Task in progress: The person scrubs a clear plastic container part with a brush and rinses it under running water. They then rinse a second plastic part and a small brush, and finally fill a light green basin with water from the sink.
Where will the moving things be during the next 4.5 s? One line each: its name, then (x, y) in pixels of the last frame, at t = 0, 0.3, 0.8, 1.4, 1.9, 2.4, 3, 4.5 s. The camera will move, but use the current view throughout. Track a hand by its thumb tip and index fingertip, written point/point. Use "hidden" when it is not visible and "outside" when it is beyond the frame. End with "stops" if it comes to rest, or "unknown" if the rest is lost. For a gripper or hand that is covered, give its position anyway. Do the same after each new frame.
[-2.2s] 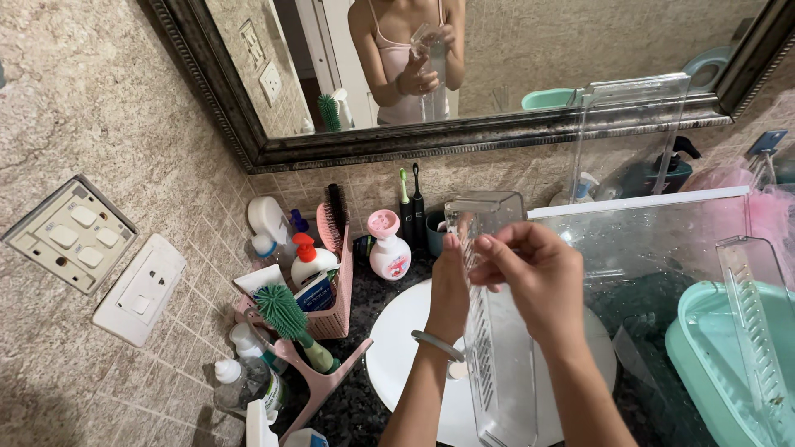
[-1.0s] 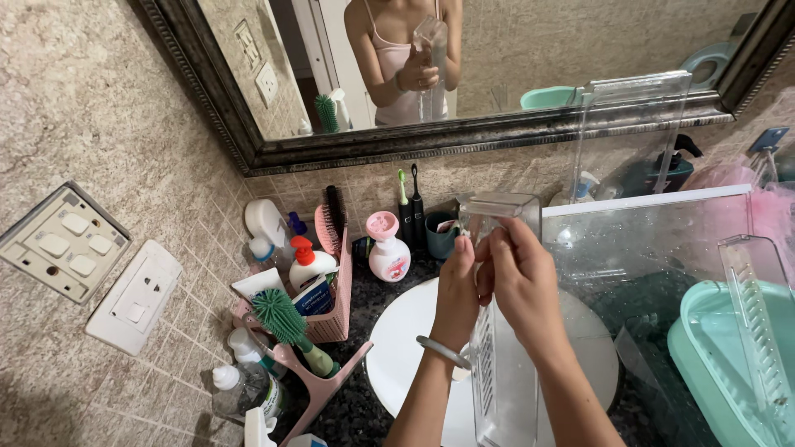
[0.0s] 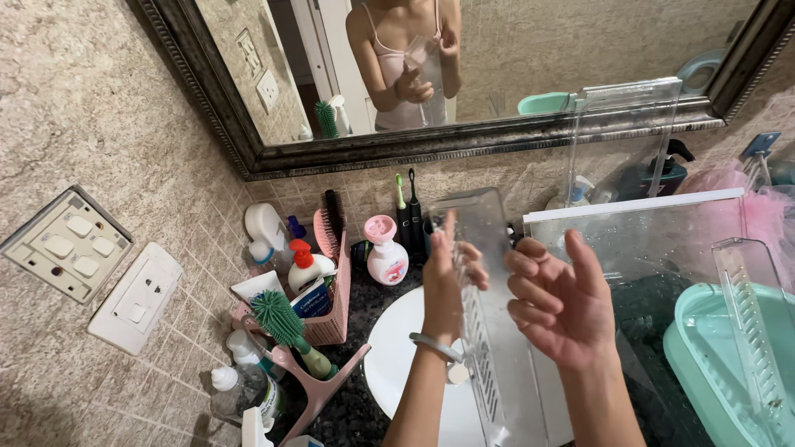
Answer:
long clear plastic slotted tray: (497, 320) (475, 331) (466, 334) (464, 336) (465, 339) (462, 340) (474, 361) (502, 375)
left hand: (434, 234)/(450, 211) (400, 254)/(413, 231) (385, 263)/(433, 275) (384, 264)/(435, 277) (384, 267)/(435, 279) (379, 272)/(425, 276) (389, 284)/(406, 273) (453, 314)/(467, 326)
right hand: (572, 239)/(546, 260) (561, 247)/(554, 264) (554, 275)/(541, 256) (536, 270)/(503, 258) (541, 279)/(534, 277) (550, 315)/(537, 316) (538, 320)/(533, 328) (485, 214)/(475, 216)

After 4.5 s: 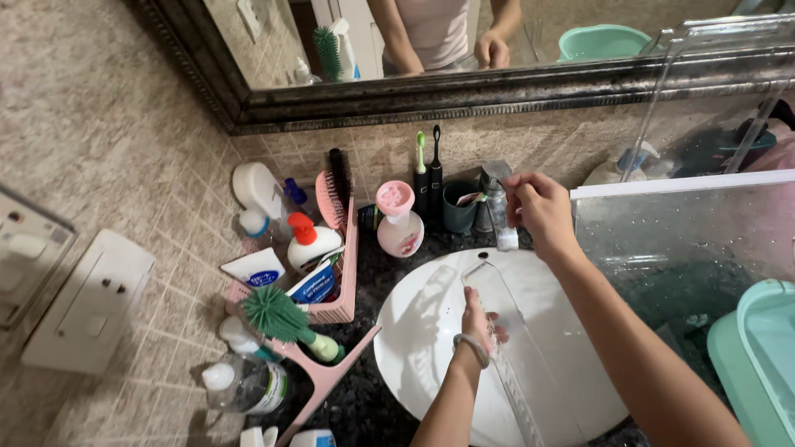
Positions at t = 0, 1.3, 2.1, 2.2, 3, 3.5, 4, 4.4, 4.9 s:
long clear plastic slotted tray: (515, 354) (523, 346) (524, 333) (530, 332) (512, 340) (505, 332) (497, 324) (481, 314) (505, 344)
glass shelf with white edge: (696, 279) (696, 279) (696, 279) (696, 279) (696, 279) (671, 313) (669, 318) (665, 305) (665, 305)
left hand: (468, 288)/(480, 299) (494, 293)/(503, 297) (484, 286)/(492, 279) (474, 274)/(485, 272) (486, 265)/(486, 257) (487, 260)/(483, 257) (486, 270)/(487, 266) (473, 264)/(471, 264) (490, 269)/(485, 256)
right hand: (522, 187)/(509, 189) (481, 255)/(485, 273) (493, 275)/(502, 259) (497, 279)/(506, 269) (531, 292)/(536, 271) (581, 338)/(596, 319) (579, 346)/(583, 329) (487, 292)/(497, 283) (498, 294)/(500, 283)

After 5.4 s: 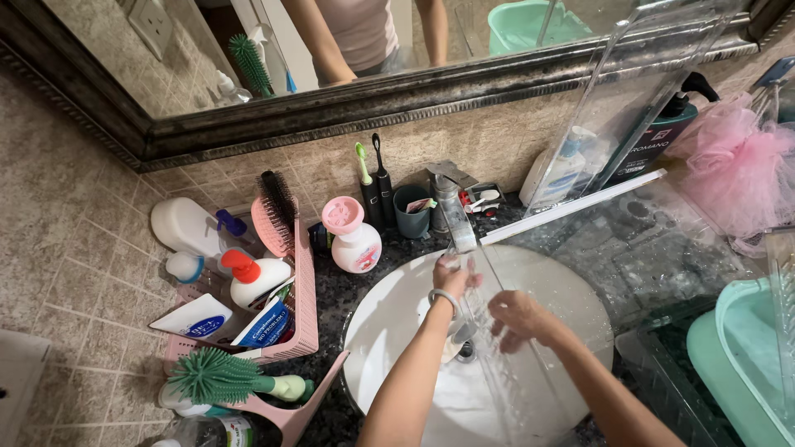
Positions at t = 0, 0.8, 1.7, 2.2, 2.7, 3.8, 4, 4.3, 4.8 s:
long clear plastic slotted tray: (499, 348) (499, 354) (463, 346) (478, 345) (475, 343) (476, 345) (477, 347) (472, 347) (465, 352)
left hand: (467, 273)/(455, 257) (464, 271)/(461, 279) (450, 274)/(455, 285) (449, 263)/(449, 277) (428, 266)/(453, 267) (451, 278)/(459, 258) (474, 265)/(467, 259) (448, 262)/(450, 286) (473, 275)/(471, 290)
right hand: (498, 312)/(492, 309) (474, 315)/(486, 283) (453, 281)/(465, 268) (471, 273)/(464, 278) (469, 269)/(459, 277) (481, 288)/(479, 289) (485, 288)/(483, 287) (479, 277)/(479, 278) (484, 271)/(479, 282)

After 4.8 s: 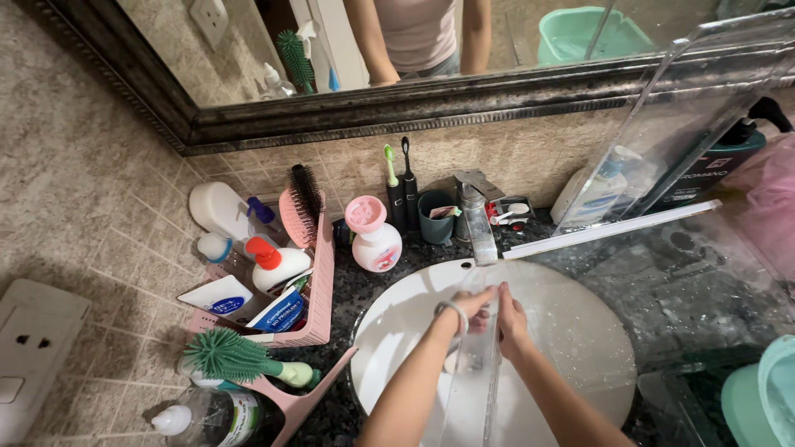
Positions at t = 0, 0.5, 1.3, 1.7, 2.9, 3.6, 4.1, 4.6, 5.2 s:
long clear plastic slotted tray: (475, 366) (506, 354) (510, 368) (505, 356) (494, 355) (461, 318) (450, 293) (423, 293) (560, 335)
left hand: (492, 290)/(488, 305) (436, 292)/(453, 298) (441, 292)/(452, 293) (436, 274)/(454, 300) (442, 269)/(443, 273) (448, 262)/(400, 250) (408, 253)/(372, 254) (379, 256)/(348, 231) (449, 295)/(466, 302)
right hand: (504, 287)/(498, 297) (464, 267)/(466, 276) (465, 273)/(461, 279) (463, 276)/(472, 274) (466, 282)/(460, 289) (475, 273)/(472, 280) (477, 281)/(478, 294) (467, 348)/(473, 335) (605, 389)/(596, 374)

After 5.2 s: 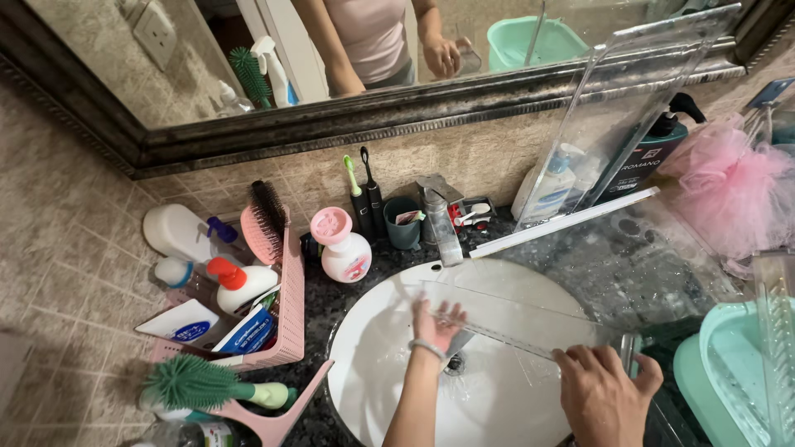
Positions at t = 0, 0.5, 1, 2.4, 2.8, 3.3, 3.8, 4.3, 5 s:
long clear plastic slotted tray: (528, 323) (514, 314) (415, 279) (374, 340) (357, 332) (351, 334) (348, 337) (382, 335) (387, 348)
left hand: (422, 296)/(440, 301) (423, 290)/(419, 281) (324, 257)/(321, 246) (332, 294)/(331, 283) (321, 296)/(321, 287) (317, 297)/(317, 288) (313, 300)/(314, 293) (348, 290)/(349, 284) (357, 303)/(356, 295)
right hand: (570, 368)/(561, 355) (566, 356)/(562, 343) (467, 314)/(462, 295) (426, 354)/(427, 344) (425, 352)/(428, 346) (415, 324)/(416, 316) (422, 314)/(426, 311) (451, 318)/(457, 329) (453, 296)/(457, 300)

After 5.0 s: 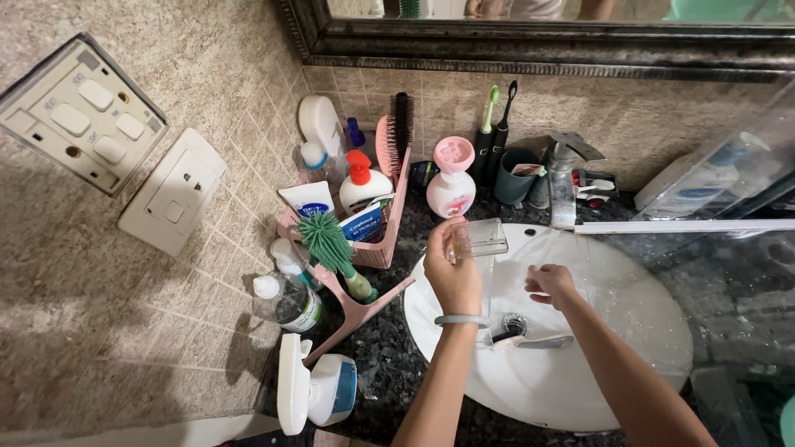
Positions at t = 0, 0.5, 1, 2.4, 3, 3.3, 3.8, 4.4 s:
long clear plastic slotted tray: (478, 276) (483, 283) (472, 289) (498, 298) (545, 339) (535, 332) (516, 255) (650, 224)
left hand: (463, 227)/(462, 220) (467, 233)/(466, 225) (454, 231)/(453, 223) (476, 215)/(474, 224) (518, 244)/(517, 235) (515, 239)/(511, 233) (501, 198)/(503, 187) (617, 147)/(658, 121)
right hand: (529, 268)/(532, 273) (515, 346)/(512, 330) (525, 327)/(520, 327) (542, 256)/(528, 263) (555, 315)/(547, 317) (553, 311)/(542, 314) (518, 258)/(518, 262) (552, 400)/(557, 367)

